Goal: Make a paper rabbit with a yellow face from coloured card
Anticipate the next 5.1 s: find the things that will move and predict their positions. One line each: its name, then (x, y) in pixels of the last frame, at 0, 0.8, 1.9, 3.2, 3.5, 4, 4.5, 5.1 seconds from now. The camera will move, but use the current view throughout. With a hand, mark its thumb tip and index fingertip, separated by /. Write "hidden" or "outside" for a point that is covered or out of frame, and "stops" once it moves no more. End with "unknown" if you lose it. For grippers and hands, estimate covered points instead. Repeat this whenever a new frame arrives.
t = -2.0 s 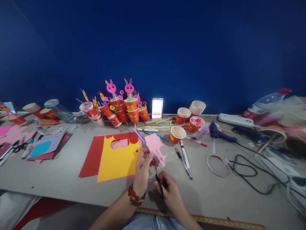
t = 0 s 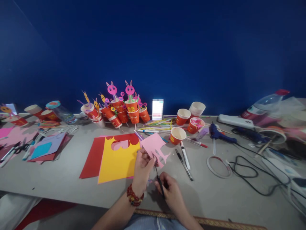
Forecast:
black-handled scissors: (159, 180) (160, 178) (205, 192) (176, 165) (178, 169) (177, 168) (164, 184) (163, 185)
pink card sheet with cut-outs: (154, 146) (156, 148) (162, 155) stops
small pink card ear piece: hidden hidden hidden (162, 170) (161, 172) (161, 172) (156, 165) (155, 166)
left hand: (157, 156)/(151, 152) (161, 157)/(156, 151) (186, 194)/(182, 184) (160, 169)/(160, 173) (161, 169)/(159, 173) (162, 170)/(159, 172) (157, 165)/(155, 167) (156, 166)/(154, 169)
right hand: (155, 181)/(162, 186) (156, 179)/(162, 186) (199, 203)/(198, 200) (162, 173)/(168, 168) (164, 175)/(168, 171) (162, 174)/(168, 170) (163, 196)/(164, 193) (162, 195)/(166, 193)

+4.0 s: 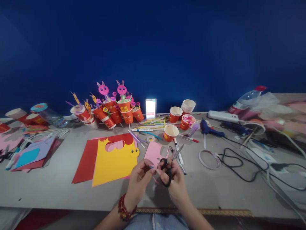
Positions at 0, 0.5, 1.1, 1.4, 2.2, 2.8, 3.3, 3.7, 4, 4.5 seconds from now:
black-handled scissors: (170, 164) (158, 180) (157, 181) (158, 181) stops
small pink card ear piece: (155, 169) (150, 163) stops
left hand: (156, 167)/(154, 169) (150, 162)/(149, 165) (150, 164)/(148, 166) stops
right hand: (156, 171)/(161, 166) (157, 192)/(158, 189) (156, 191)/(161, 189) (156, 190)/(161, 189) (157, 190)/(161, 189) (157, 190)/(163, 190) (157, 191)/(165, 189) stops

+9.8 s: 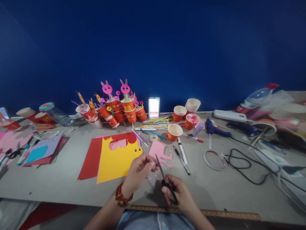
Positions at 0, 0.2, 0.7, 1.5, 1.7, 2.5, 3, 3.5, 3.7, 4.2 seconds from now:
black-handled scissors: (164, 181) (170, 172) (167, 163) (169, 163) (169, 164) (164, 183) (164, 183) (165, 182) (170, 178) (169, 177)
small pink card ear piece: (154, 164) (154, 164) (159, 167) (160, 167) (159, 167) (154, 168) (154, 169) (154, 170) (144, 160) hidden
left hand: (155, 162)/(154, 166) (155, 162)/(155, 167) (158, 168)/(158, 171) (159, 166)/(159, 170) (158, 166)/(158, 170) (156, 168)/(152, 169) (156, 168)/(153, 169) (152, 165)/(152, 167) (146, 160)/(145, 164) (136, 162)/(136, 164)
right hand: (162, 186)/(169, 189) (163, 178)/(167, 177) (157, 170)/(164, 166) (159, 168)/(166, 166) (158, 168)/(165, 167) (162, 188)/(169, 190) (161, 189)/(169, 191) (162, 186)/(170, 189) (164, 181)/(172, 185) (163, 181)/(172, 185)

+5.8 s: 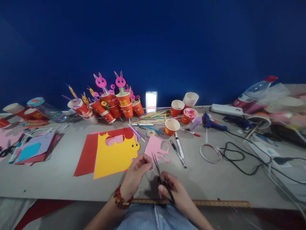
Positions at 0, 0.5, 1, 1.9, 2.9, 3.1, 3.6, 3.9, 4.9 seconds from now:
black-handled scissors: (160, 177) (159, 178) (160, 178) (160, 178) (164, 185) (164, 185) (164, 185) (165, 177) (169, 164)
small pink card ear piece: (152, 165) (152, 164) (152, 164) (152, 165) (153, 171) (153, 171) (153, 171) (154, 166) (158, 170)
left hand: (152, 164)/(150, 163) (153, 165)/(148, 166) (153, 165)/(149, 167) (153, 164)/(150, 167) (155, 171)/(149, 171) (155, 172)/(149, 171) (155, 171)/(149, 171) (155, 167)/(151, 168) (157, 168)/(155, 172)
right hand: (159, 186)/(164, 186) (159, 185)/(162, 187) (161, 186)/(163, 189) (159, 186)/(162, 188) (164, 193)/(167, 194) (164, 194)/(167, 194) (164, 193)/(168, 195) (160, 184)/(165, 182) (158, 169)/(162, 164)

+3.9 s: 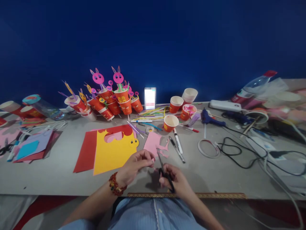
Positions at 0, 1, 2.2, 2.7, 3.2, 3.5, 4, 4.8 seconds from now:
black-handled scissors: (164, 171) (168, 159) (160, 175) (161, 176) (162, 177) (167, 164) (164, 166) (162, 166)
small pink card ear piece: (153, 161) (156, 165) (152, 161) (152, 162) (151, 161) (154, 170) (144, 166) (130, 157)
left hand: (154, 162)/(149, 163) (156, 163)/(154, 167) (155, 161)/(150, 164) (155, 162)/(150, 164) (154, 161)/(150, 163) (155, 170)/(152, 173) (143, 161)/(146, 165) (130, 155)/(130, 158)
right hand: (158, 179)/(164, 177) (157, 164)/(161, 160) (159, 184)/(164, 184) (160, 185)/(165, 185) (157, 184)/(167, 184) (165, 171)/(172, 171) (169, 171)/(171, 169) (171, 171)/(169, 168)

